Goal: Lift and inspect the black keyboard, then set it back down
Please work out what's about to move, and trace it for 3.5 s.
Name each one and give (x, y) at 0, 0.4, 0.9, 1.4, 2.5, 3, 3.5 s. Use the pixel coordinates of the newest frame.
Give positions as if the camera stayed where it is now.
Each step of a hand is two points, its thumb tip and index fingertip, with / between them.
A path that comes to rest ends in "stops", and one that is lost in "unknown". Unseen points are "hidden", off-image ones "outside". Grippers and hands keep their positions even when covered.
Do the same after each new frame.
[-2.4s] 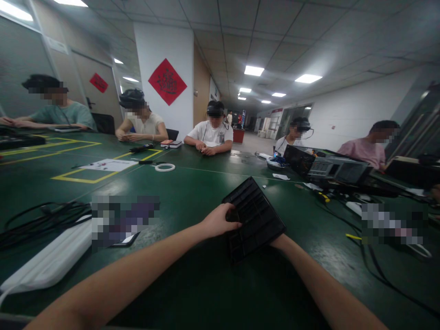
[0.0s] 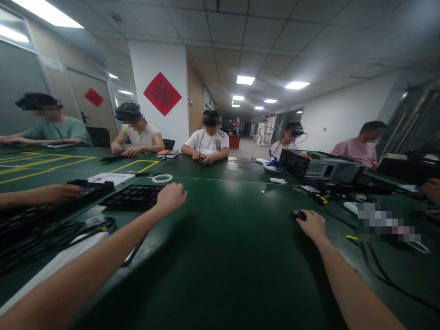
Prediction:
black gridded keyboard panel: (137, 196) (144, 196) (182, 202) (245, 212) (243, 223) (241, 224) (237, 223)
black computer mouse: (300, 216) (300, 216) (299, 215) hidden hidden hidden (251, 227)
left hand: (186, 194)/(180, 195) (151, 195)/(134, 202) unknown
right hand: (299, 218)/(302, 211) (299, 217)/(301, 211) (297, 217)/(299, 210) (250, 225)/(247, 211) (246, 235)/(239, 223) (245, 237)/(239, 222) (245, 237)/(240, 219)

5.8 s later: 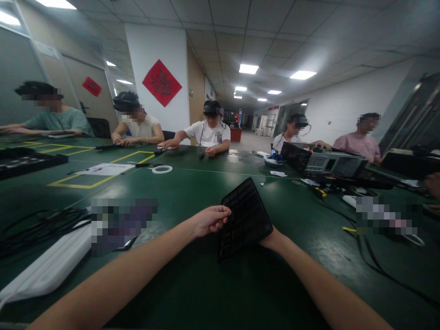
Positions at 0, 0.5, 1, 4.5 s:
black gridded keyboard panel: (245, 219) (245, 219) (246, 219) (133, 187)
left hand: (231, 215)/(229, 214) (229, 216)/(228, 218) (233, 214)/(228, 219) (111, 201)/(112, 203)

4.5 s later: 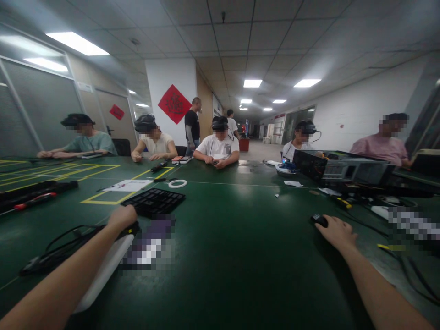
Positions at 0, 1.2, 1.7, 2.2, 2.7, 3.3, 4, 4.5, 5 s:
black gridded keyboard panel: (154, 202) (154, 202) (158, 201) (155, 198) (220, 188) (264, 227) (264, 231) stops
black computer mouse: (320, 221) (321, 222) (321, 221) (320, 221) (280, 211) hidden hidden hidden hidden
left hand: (136, 215)/(136, 217) (133, 215)/(133, 217) (157, 197)/(150, 201) (159, 202)/(152, 203) (220, 189)/(220, 189) (255, 234)/(250, 219) (231, 215)/(232, 217) (242, 219)/(242, 217) (247, 227)/(250, 226)
right hand: (318, 221)/(323, 216) (317, 221)/(323, 217) (317, 221)/(322, 217) (320, 221)/(323, 216) (279, 216)/(275, 203) (260, 231)/(256, 224) (264, 229)/(254, 223) unknown

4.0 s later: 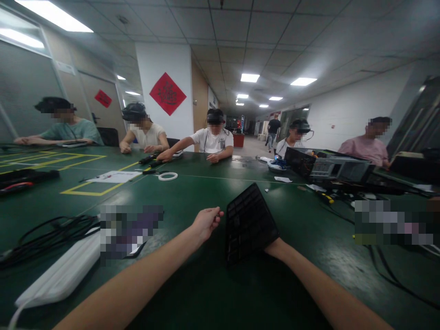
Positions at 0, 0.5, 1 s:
left hand: (219, 209)/(220, 211) (230, 213)/(230, 211) (234, 220)/(238, 219)

